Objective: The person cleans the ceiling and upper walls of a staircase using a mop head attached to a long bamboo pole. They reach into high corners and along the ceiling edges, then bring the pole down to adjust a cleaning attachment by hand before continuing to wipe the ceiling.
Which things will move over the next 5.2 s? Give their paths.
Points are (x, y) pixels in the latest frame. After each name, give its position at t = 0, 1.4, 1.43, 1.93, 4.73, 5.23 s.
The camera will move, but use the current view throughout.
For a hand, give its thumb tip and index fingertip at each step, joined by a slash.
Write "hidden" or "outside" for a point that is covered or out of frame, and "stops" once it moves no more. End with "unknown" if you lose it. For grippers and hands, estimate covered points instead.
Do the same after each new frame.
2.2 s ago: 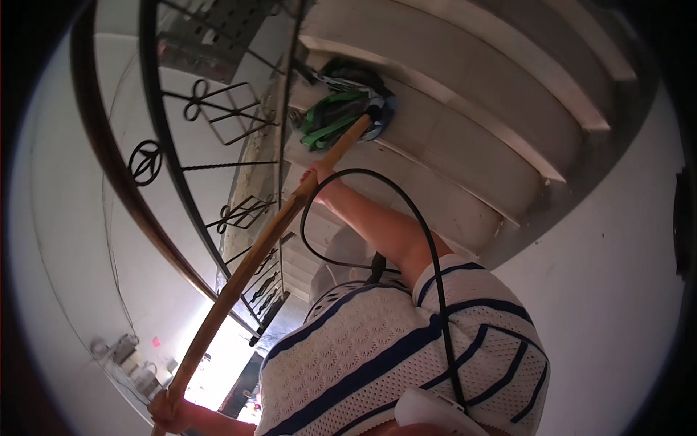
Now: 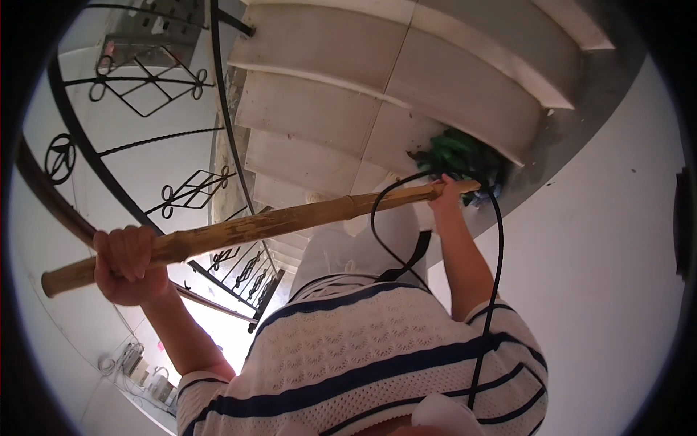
bamboo-handled mop with green and blue rag head: (310, 215) (290, 195) (291, 197) (324, 210) (298, 138) (306, 184)
left hand: (99, 259)/(111, 269) (139, 369)/(141, 370) (132, 364)/(134, 363) (115, 347)/(119, 344) unknown
right hand: (443, 177)/(441, 181) (372, 109)/(370, 117) (383, 113)/(381, 120) (444, 137)/(445, 143) (398, 140)/(393, 140) (423, 172)/(419, 171)

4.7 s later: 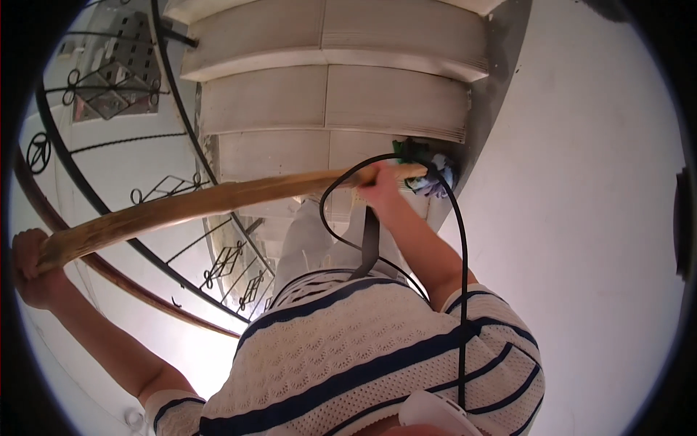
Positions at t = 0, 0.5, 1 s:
bamboo-handled mop with green and blue rag head: (267, 190) (289, 227) (306, 260)
right hand: (373, 157)/(368, 158) (407, 179)/(403, 179) (406, 177)/(402, 180)

